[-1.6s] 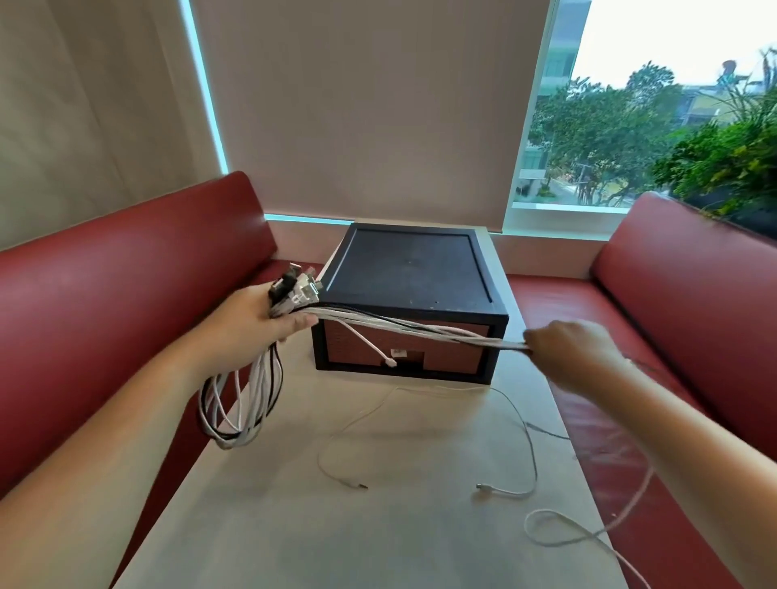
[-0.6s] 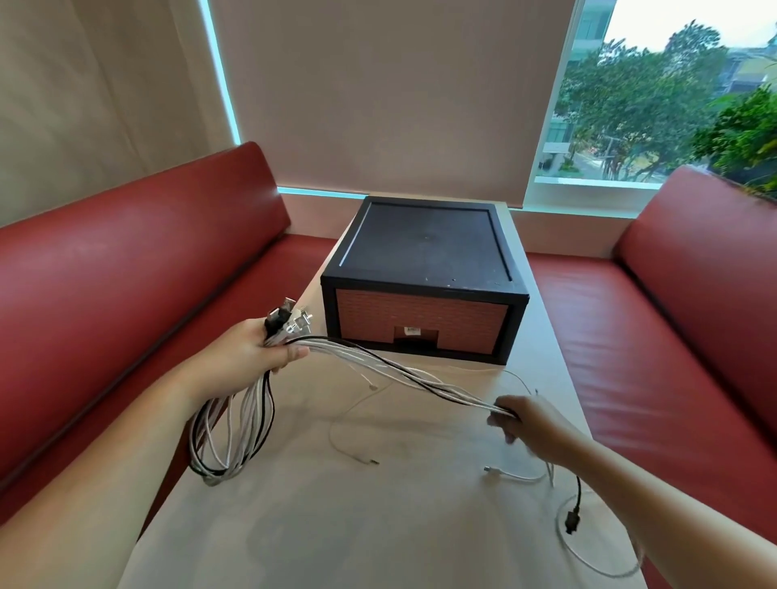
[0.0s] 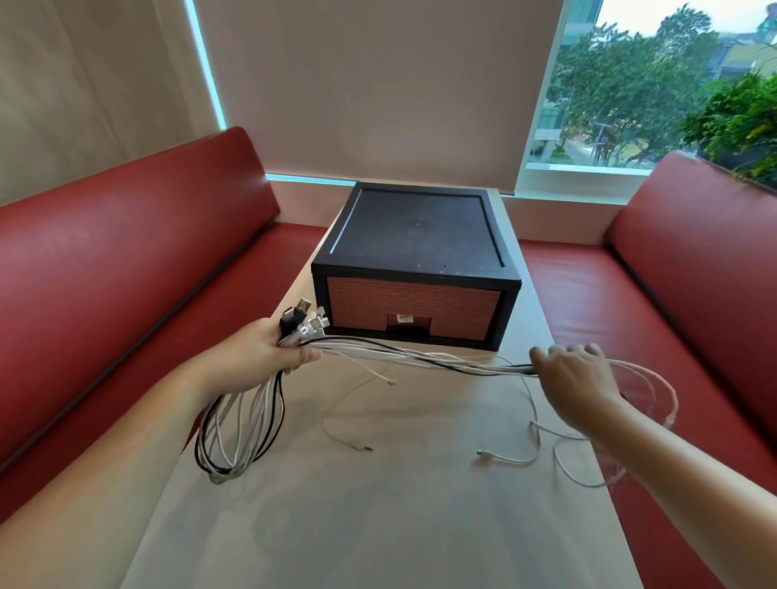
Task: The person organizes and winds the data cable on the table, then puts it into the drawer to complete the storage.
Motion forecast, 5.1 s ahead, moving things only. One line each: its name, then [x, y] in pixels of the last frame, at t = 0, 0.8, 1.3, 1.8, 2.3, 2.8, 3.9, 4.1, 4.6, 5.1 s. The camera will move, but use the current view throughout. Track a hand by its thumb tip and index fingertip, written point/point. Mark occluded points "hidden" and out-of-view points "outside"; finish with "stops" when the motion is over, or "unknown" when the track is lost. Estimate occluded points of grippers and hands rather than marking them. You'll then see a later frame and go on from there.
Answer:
bundle of black and white data cables: [334, 345] [316, 358] [301, 418] [346, 489] [357, 487] [354, 482] [349, 511] [356, 510] [356, 505] [359, 511]
single white data cable: [431, 355] [431, 355] [431, 355] [431, 355] [427, 346] [409, 333] [400, 333] [394, 338] [392, 346] [392, 354]
left hand: [321, 351]/[298, 355] [318, 366]/[297, 370] [329, 385]/[321, 391] [310, 365]/[290, 378] [310, 370]/[310, 366] [308, 368]/[294, 378] [319, 371]/[330, 381] [325, 369]/[339, 378] [361, 374]/[350, 381] [355, 376]/[355, 389]
right hand: [565, 374]/[549, 369] [443, 441]/[455, 352] [410, 393]/[420, 399] [503, 524]/[512, 489] [477, 439]/[483, 440] [423, 403]/[407, 399] [374, 403]/[353, 386] [361, 405]/[347, 391] [350, 399]/[352, 406] [350, 407]/[348, 413]

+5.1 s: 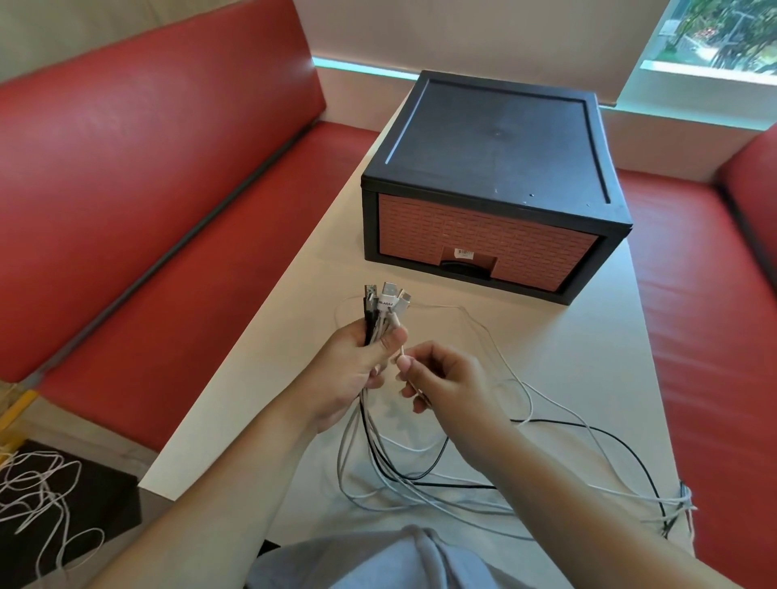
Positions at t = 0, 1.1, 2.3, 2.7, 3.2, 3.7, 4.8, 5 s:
bundle of black and white data cables: [398, 479] [408, 467] [400, 381] [391, 385] [385, 382] [383, 377] [390, 367] [390, 359]
single white data cable: [498, 349] [486, 373] [426, 342] [445, 339] [443, 350] [435, 357] [445, 320] [444, 322]
left hand: [408, 326]/[404, 338] [376, 299]/[388, 333] [252, 222]/[286, 259] [200, 216]/[236, 254] [179, 204]/[217, 244] [157, 189]/[202, 231] [160, 169]/[204, 211] [139, 155]/[189, 202]
right hand: [396, 359]/[394, 366] [373, 373]/[381, 402] [464, 353]/[466, 363] [528, 357]/[519, 360] [540, 378]/[528, 378] [527, 385]/[521, 353] [542, 351]/[530, 355] [556, 358]/[536, 359]

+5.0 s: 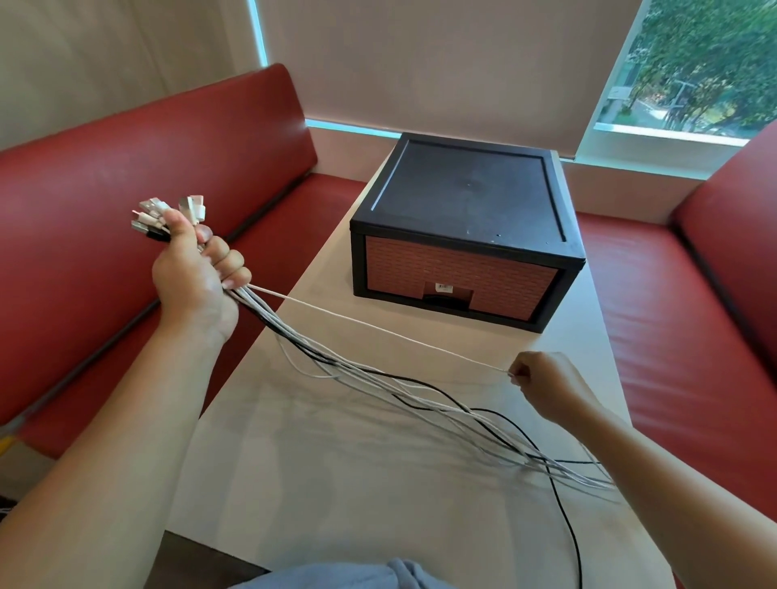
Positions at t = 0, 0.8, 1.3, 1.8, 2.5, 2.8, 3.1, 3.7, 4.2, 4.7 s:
bundle of black and white data cables: [376, 379] [375, 383] [325, 349] [346, 379] [356, 389] [350, 373] [359, 352] [342, 361] [346, 373] [343, 371]
single white data cable: [425, 345] [418, 364] [547, 420] [419, 366] [405, 345] [400, 317] [405, 295] [406, 297] [395, 351] [398, 318]
left hand: [164, 205]/[204, 242] [168, 187]/[208, 225] [142, 191]/[187, 231] [113, 222]/[155, 259] [102, 212]/[140, 249] [169, 183]/[192, 217] [167, 146]/[193, 171] [128, 144]/[149, 180] [143, 160]/[165, 198] [124, 166]/[148, 203]
right hand: [530, 380]/[512, 382] [467, 363]/[462, 345] [332, 364]/[335, 356] [438, 385]/[454, 393] [548, 383]/[570, 411] [550, 353]/[567, 382] [569, 344]/[583, 370] [609, 358]/[604, 372] [520, 371]/[520, 349] [533, 356]/[531, 362]

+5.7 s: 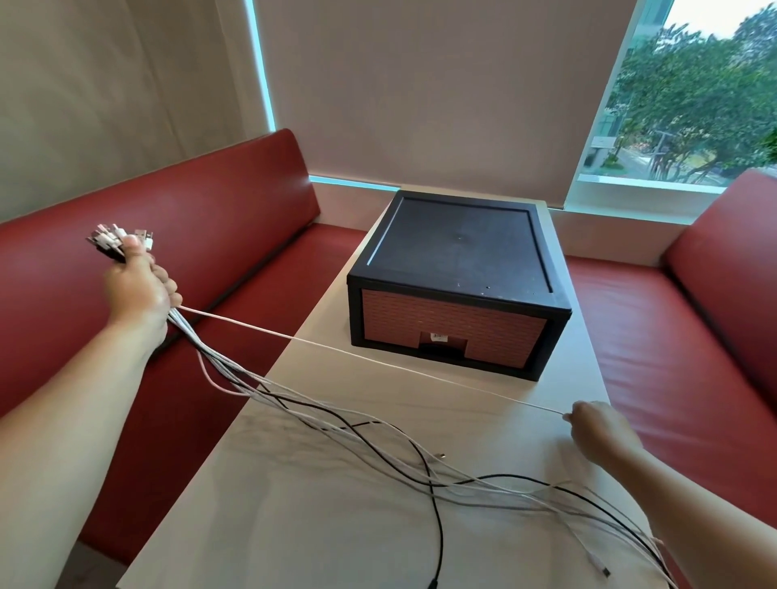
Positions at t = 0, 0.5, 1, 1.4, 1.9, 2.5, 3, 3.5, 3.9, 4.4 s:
bundle of black and white data cables: [346, 426] [348, 427] [337, 430] [272, 325] [364, 284] [405, 399] [394, 448] [413, 447] [431, 450] [421, 445]
single white data cable: [388, 364] [390, 405] [372, 384] hidden hidden hidden hidden hidden hidden hidden
left hand: [125, 233]/[149, 265] [132, 229]/[155, 260] [127, 221]/[148, 257] [219, 176]/[205, 218] [153, 196]/[178, 240] [247, 369]/[259, 386] [238, 411]/[256, 429] [234, 407]/[251, 436] stops
right hand: [573, 414]/[580, 422] [547, 420]/[529, 404] [488, 409]/[481, 398] [218, 345]/[249, 292] [427, 300]/[445, 303] [509, 403]/[515, 398] [401, 455]/[404, 419] [349, 451]/[350, 457] [363, 449]/[367, 449] [472, 431]/[482, 438]

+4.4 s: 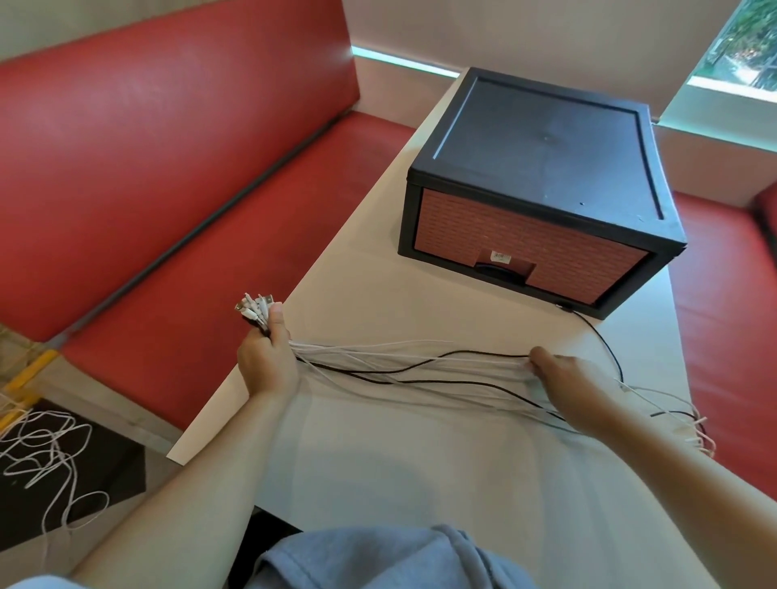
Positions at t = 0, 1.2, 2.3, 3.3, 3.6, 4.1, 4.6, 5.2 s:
bundle of black and white data cables: [474, 370] [446, 359] [450, 380] [453, 359] [454, 358] [463, 363] [466, 362] [478, 362]
left hand: [271, 304]/[288, 336] [244, 284]/[253, 307] [443, 387]/[420, 328] [304, 349]/[272, 348] [317, 358]/[286, 361] [320, 355]/[284, 370] stops
right hand: [528, 363]/[538, 371] [479, 381]/[489, 367] [489, 399]/[483, 378] [527, 376]/[515, 367] [508, 365]/[516, 365] [367, 349]/[372, 346] [533, 371]/[528, 369] [387, 377]/[391, 354]

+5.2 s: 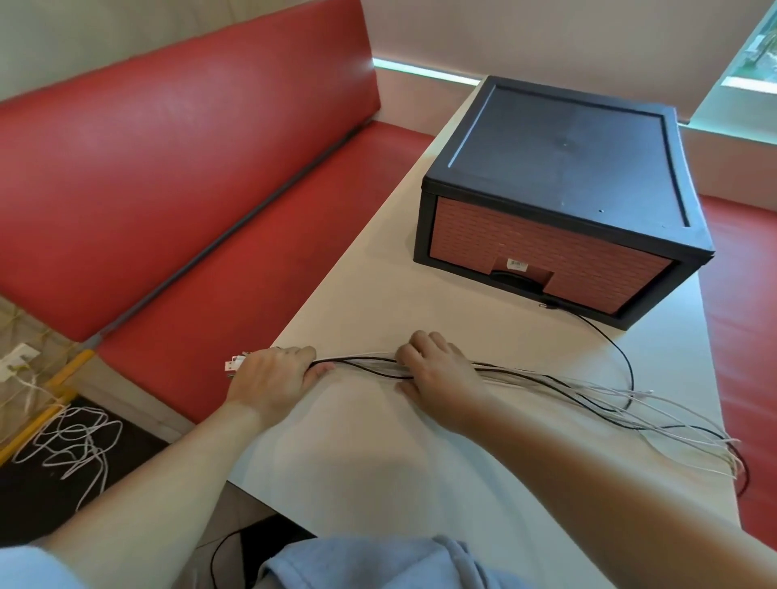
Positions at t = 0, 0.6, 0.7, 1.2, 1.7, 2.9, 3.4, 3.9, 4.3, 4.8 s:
bundle of black and white data cables: [492, 370] [495, 370] [499, 370] [483, 372] [481, 372] [508, 344] [484, 339] [473, 330] [503, 339] [509, 340]
left hand: [330, 361]/[299, 373] [331, 356]/[298, 372] [330, 356]/[297, 373] [329, 363]/[300, 371] [327, 360]/[297, 374] [311, 286]/[287, 305] [313, 291]/[288, 310] [316, 290]/[277, 304] [347, 296]/[315, 309] [331, 288]/[293, 304]
right hand: [399, 384]/[404, 361] [406, 350]/[405, 349] [427, 352]/[414, 348] [551, 379]/[541, 370] [649, 375]/[636, 369] [725, 378]/[723, 386] [633, 389]/[638, 331] [362, 306]/[366, 292] [414, 311]/[411, 315] [392, 331]/[393, 288]

